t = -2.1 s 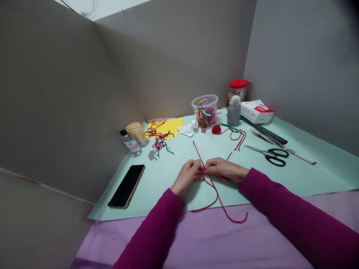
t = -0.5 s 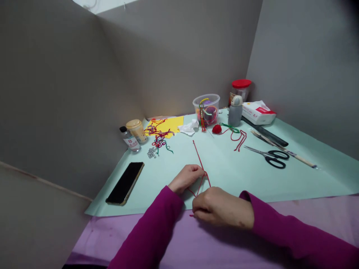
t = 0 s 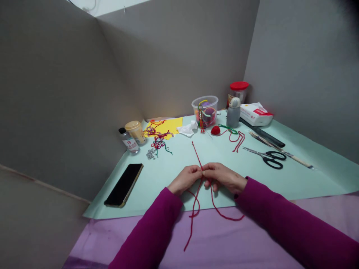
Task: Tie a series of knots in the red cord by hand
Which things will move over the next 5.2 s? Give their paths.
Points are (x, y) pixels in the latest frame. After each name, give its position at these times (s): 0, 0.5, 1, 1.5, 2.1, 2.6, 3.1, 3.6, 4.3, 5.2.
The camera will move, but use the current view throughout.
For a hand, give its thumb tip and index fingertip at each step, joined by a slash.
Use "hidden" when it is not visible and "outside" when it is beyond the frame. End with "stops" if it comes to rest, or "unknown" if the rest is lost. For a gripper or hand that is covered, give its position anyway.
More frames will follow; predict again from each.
left hand: (206, 172)/(203, 177) (201, 176)/(201, 180) (199, 176)/(201, 180) (210, 183)/(211, 190) (216, 178)/(214, 187) (207, 165)/(202, 175) (206, 171)/(201, 177) (208, 176)/(205, 180) (209, 174)/(203, 179) (198, 173)/(198, 179)
right hand: (202, 174)/(201, 174) (202, 172)/(206, 174) (204, 174)/(208, 176) (204, 174)/(207, 176) (204, 175)/(207, 175) (204, 172)/(208, 173) (207, 174)/(208, 176) (205, 203)/(205, 212) (205, 176)/(205, 175) (205, 175)/(207, 177)

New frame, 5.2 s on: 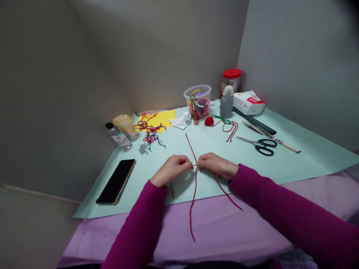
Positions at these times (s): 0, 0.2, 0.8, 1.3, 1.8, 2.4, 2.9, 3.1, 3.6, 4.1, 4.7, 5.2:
left hand: (191, 166)/(192, 171) (205, 181)/(205, 187) (194, 155)/(193, 165) (198, 167)/(197, 170) (201, 164)/(197, 168) (201, 164)/(197, 169) (202, 164)/(197, 170) (201, 162)/(196, 168) (202, 164)/(197, 170) (197, 167)/(196, 171) (219, 191)/(217, 197) (189, 154)/(192, 148)
right hand: (199, 167)/(201, 169) (197, 167)/(202, 169) (198, 168)/(201, 168) (200, 169)/(203, 170) (203, 170)/(206, 171) (215, 163)/(217, 167) (193, 187)/(195, 196) (200, 163)/(197, 154) (214, 147)/(209, 148) (201, 165)/(203, 169) (199, 168)/(202, 169) (201, 165)/(202, 166)

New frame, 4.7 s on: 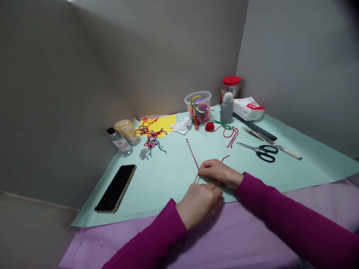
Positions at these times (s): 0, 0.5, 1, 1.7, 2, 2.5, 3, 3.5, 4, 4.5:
red cord: (199, 173) (199, 169) (193, 155) (186, 155) (184, 154) (182, 154) (182, 152) stops
left hand: (221, 199)/(219, 205) (190, 159)/(193, 153) (187, 156)/(188, 158) (185, 154)/(185, 154) (182, 153)/(184, 150) (180, 150)/(180, 150) (181, 149)/(181, 149) (181, 151)/(181, 149) (180, 151)/(181, 150) (183, 152)/(183, 153)
right hand: (200, 174)/(203, 176) (202, 171)/(203, 172) (197, 156)/(197, 159) (189, 157)/(188, 160) (187, 156)/(185, 159) (185, 156)/(185, 158) (183, 155)/(185, 159) (184, 156)/(186, 161) (184, 157)/(186, 159) (187, 155)/(188, 159)

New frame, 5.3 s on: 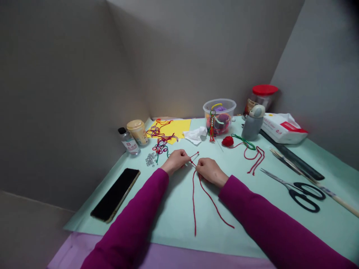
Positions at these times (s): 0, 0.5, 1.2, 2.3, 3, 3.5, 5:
left hand: (191, 161)/(188, 160) (191, 157)/(188, 154) (192, 154)/(192, 151) (192, 149)/(190, 151) (197, 155)/(197, 154) (194, 155)/(195, 154) (190, 166)/(187, 169)
right hand: (200, 169)/(199, 172) (199, 167)/(199, 170) (200, 167)/(198, 170) (202, 163)/(199, 164) (202, 163)/(199, 163) (202, 163)/(199, 164) (204, 171)/(203, 175)

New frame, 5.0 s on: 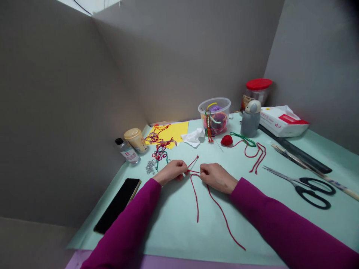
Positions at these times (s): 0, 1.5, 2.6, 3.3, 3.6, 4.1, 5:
red cord: (194, 172) (199, 157) (194, 159) (195, 158) stops
left hand: (189, 170)/(187, 174) (193, 154)/(191, 161) (194, 157)/(195, 151) (190, 157)/(194, 151) (192, 157)/(195, 152) (192, 156)/(195, 157) (196, 158)/(197, 160)
right hand: (204, 174)/(204, 179) (205, 158)/(204, 160) (199, 161)/(198, 162) (201, 160)/(200, 161) (201, 161)/(200, 163) (202, 162)/(202, 164) (203, 164)/(200, 166)

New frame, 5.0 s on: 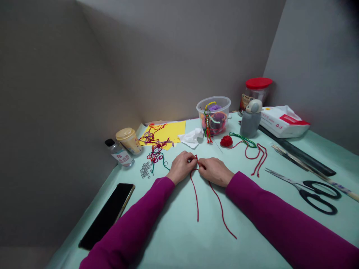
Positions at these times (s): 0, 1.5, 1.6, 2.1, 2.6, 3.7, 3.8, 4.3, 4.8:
left hand: (195, 161)/(196, 162) (194, 166)/(196, 167) (194, 166)/(195, 167) (195, 160)/(193, 161) (195, 157)/(193, 152) (193, 165)/(198, 161) (197, 168)/(198, 166) (192, 159)/(191, 158) (195, 155)/(193, 155)
right hand: (202, 167)/(200, 168) (207, 174)/(207, 178) (208, 171)/(208, 175) (209, 162)/(208, 165) (208, 165)/(207, 167) (210, 165)/(209, 167) (209, 165)/(209, 167) (209, 168)/(207, 170) (207, 173)/(207, 177)

